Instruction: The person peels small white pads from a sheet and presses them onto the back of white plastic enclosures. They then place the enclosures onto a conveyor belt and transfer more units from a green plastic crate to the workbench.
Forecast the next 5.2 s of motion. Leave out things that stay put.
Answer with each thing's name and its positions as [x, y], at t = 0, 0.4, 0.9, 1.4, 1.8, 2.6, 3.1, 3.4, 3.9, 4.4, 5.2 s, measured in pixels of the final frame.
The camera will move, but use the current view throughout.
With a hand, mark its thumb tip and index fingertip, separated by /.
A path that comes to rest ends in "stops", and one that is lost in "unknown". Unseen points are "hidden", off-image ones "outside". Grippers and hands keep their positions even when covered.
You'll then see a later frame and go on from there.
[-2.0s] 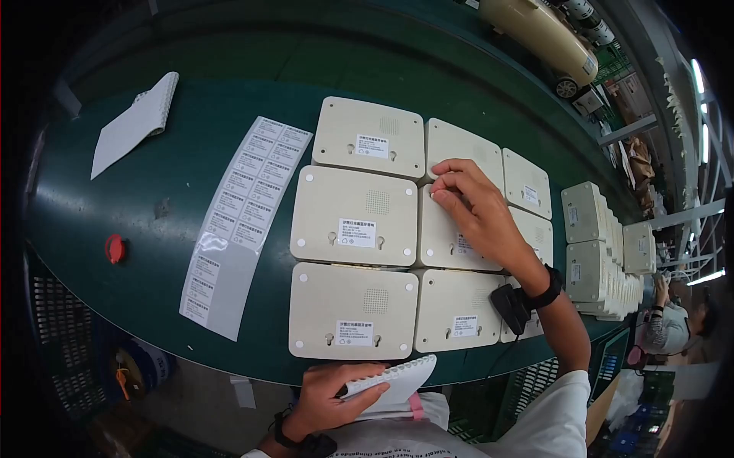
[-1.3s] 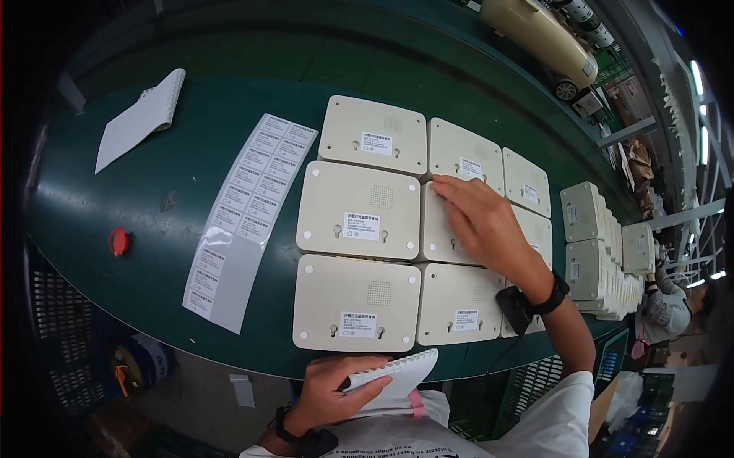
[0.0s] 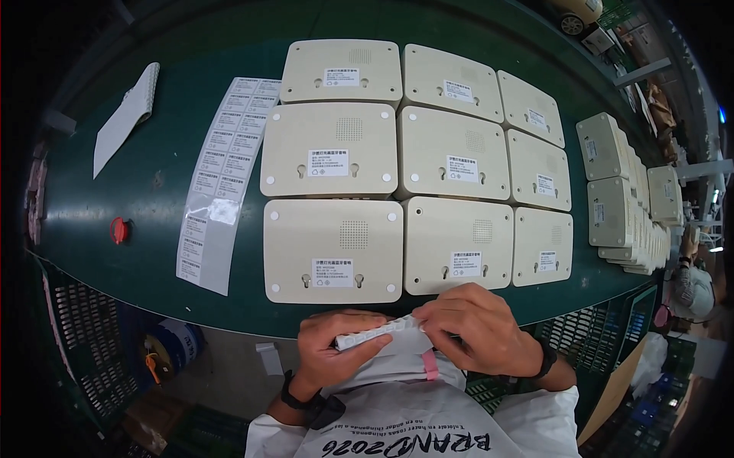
white sheet of adhesive pads: [384, 337] [385, 341] [378, 341] [397, 333] [397, 332] [397, 333] [394, 332] [396, 332] [397, 333] [397, 332] [397, 343]
small round white pad: hidden hidden hidden [532, 185] [515, 187] [505, 187] stops
right hand: [430, 326]/[434, 323] [427, 331]/[429, 325] [422, 336]/[428, 334] [524, 194]/[536, 184] [510, 192]/[518, 186] [521, 210]/[518, 200] [516, 146]/[515, 144] [506, 137]/[505, 139] [506, 139]/[505, 142] [508, 148]/[501, 138] [441, 352]/[441, 328]

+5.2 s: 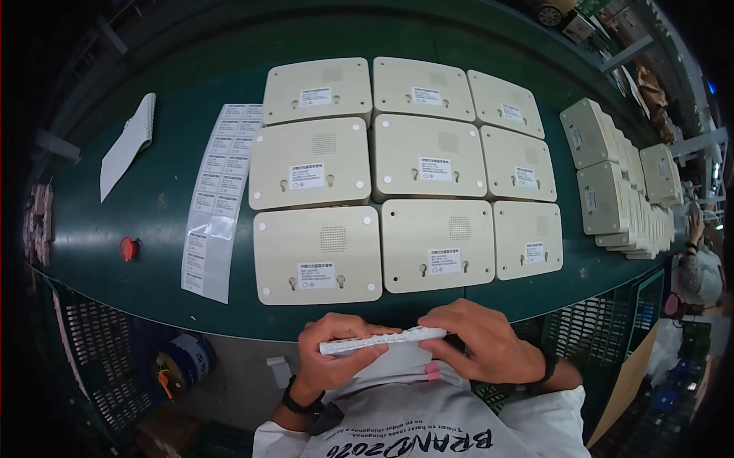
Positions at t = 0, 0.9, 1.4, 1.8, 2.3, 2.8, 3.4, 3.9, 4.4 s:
white sheet of adhesive pads: [384, 342] [394, 329] [393, 333] [393, 335] [396, 335] [395, 337] [394, 339] [382, 335] [383, 335]
left hand: [379, 348]/[360, 335] [393, 339]/[382, 321] stops
right hand: [428, 349]/[424, 325] [439, 333]/[436, 325] [440, 342]/[437, 333] [501, 187]/[506, 179] [496, 190]/[501, 185] [510, 200]/[510, 188] [421, 236]/[418, 222] [406, 221]/[404, 210] [418, 241]/[403, 217]

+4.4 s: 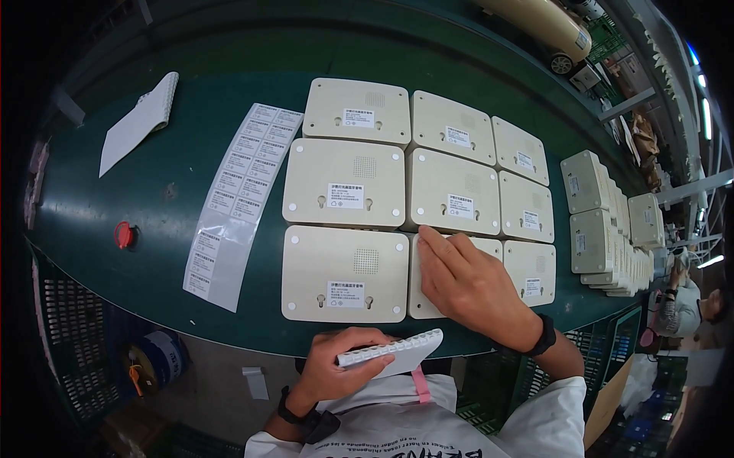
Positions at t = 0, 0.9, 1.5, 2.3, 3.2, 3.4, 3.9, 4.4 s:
small round white pad: hidden hidden hidden hidden hidden [472, 334] [496, 301] hidden
left hand: [390, 363]/[384, 343] [384, 357]/[374, 342] [384, 360]/[377, 345] [389, 364]/[384, 347] [381, 357]/[375, 341] [379, 358]/[370, 341] [375, 358]/[367, 342] unknown
right hand: [436, 269]/[428, 246] [427, 347]/[423, 332] [446, 326]/[450, 319] [436, 317]/[427, 304] [448, 342]/[446, 339] [472, 335]/[476, 332] [498, 306]/[501, 301] [501, 321]/[496, 303]

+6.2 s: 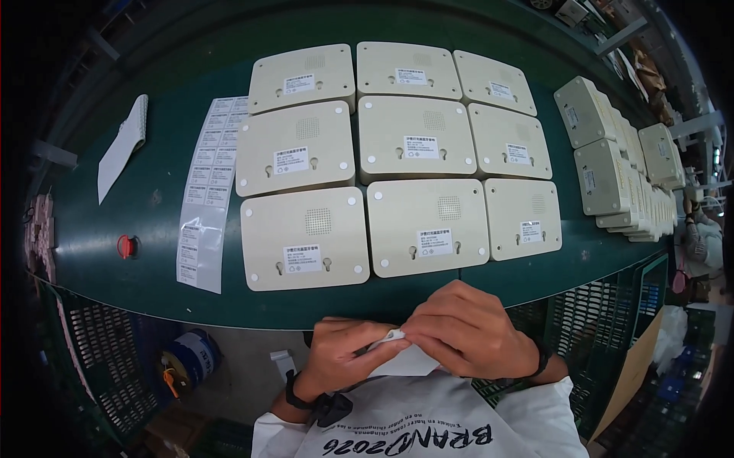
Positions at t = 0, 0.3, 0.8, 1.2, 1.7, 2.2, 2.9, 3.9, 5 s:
white sheet of adhesive pads: [401, 354] [411, 335] [414, 330] [414, 330] [412, 328] [405, 332] [414, 317] stops
left hand: [406, 342]/[397, 332] [397, 325]/[388, 319] [392, 316]/[383, 313] [391, 316]/[385, 311] [381, 317]/[376, 308] [405, 326]/[400, 311] [396, 310]/[392, 300] stops
right hand: [414, 338]/[413, 327] [470, 272]/[476, 264] [482, 193]/[485, 190] [484, 212]/[481, 199] [479, 258]/[470, 229] [426, 322]/[425, 305] [476, 272]/[483, 269] [506, 218]/[501, 198] [512, 278]/[502, 252]

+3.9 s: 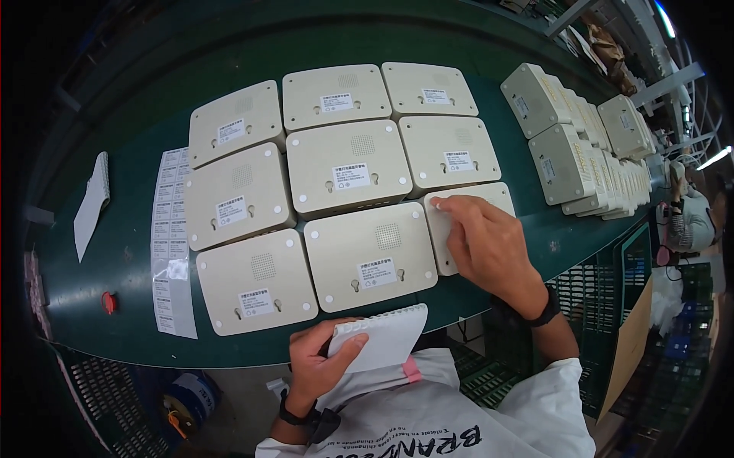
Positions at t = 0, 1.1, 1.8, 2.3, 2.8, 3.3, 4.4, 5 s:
white sheet of adhesive pads: [381, 338] [380, 339] [383, 343] [394, 354] [390, 352] [394, 334] [401, 332] [401, 332]
left hand: [362, 339]/[355, 322] [362, 339]/[355, 323] [361, 341]/[354, 326] [371, 350]/[362, 329] [389, 346]/[380, 330] [381, 336]/[373, 321] stops
right hand: [457, 228]/[446, 210] [473, 287]/[456, 265] [453, 273]/[452, 253] [436, 336]/[438, 312] [419, 338]/[419, 332] [440, 331]/[448, 330] [514, 251]/[518, 244] [510, 265]/[518, 246]

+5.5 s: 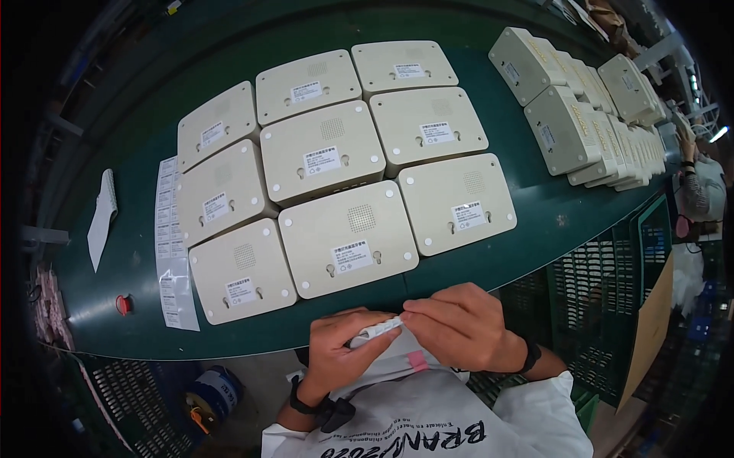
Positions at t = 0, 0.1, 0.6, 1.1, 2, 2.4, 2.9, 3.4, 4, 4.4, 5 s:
white sheet of adhesive pads: [385, 339] [395, 320] [395, 319] [395, 319] [396, 319] [397, 319] [382, 333] [368, 325] [367, 320] [374, 319] [376, 315]
small round white pad: hidden hidden hidden hidden hidden hidden hidden hidden [459, 186] [430, 99] [393, 96]
left hand: [396, 333]/[390, 319] [392, 327]/[384, 313] [380, 317]/[370, 306] [379, 320]/[372, 308] [380, 322]/[374, 309] [380, 320]/[375, 308] [380, 332]/[374, 313] [372, 319]/[365, 297] [359, 322]/[350, 305] [362, 320]/[353, 300] [368, 313]/[361, 292]
right hand: [422, 321]/[413, 315] [424, 318]/[415, 315] [504, 169]/[502, 164] [500, 173]/[499, 165] [504, 188]/[498, 164] [508, 187]/[500, 163] [416, 323]/[407, 304] [402, 305]/[397, 304] [447, 204]/[455, 190] [427, 108]/[432, 102] [391, 101]/[400, 97]

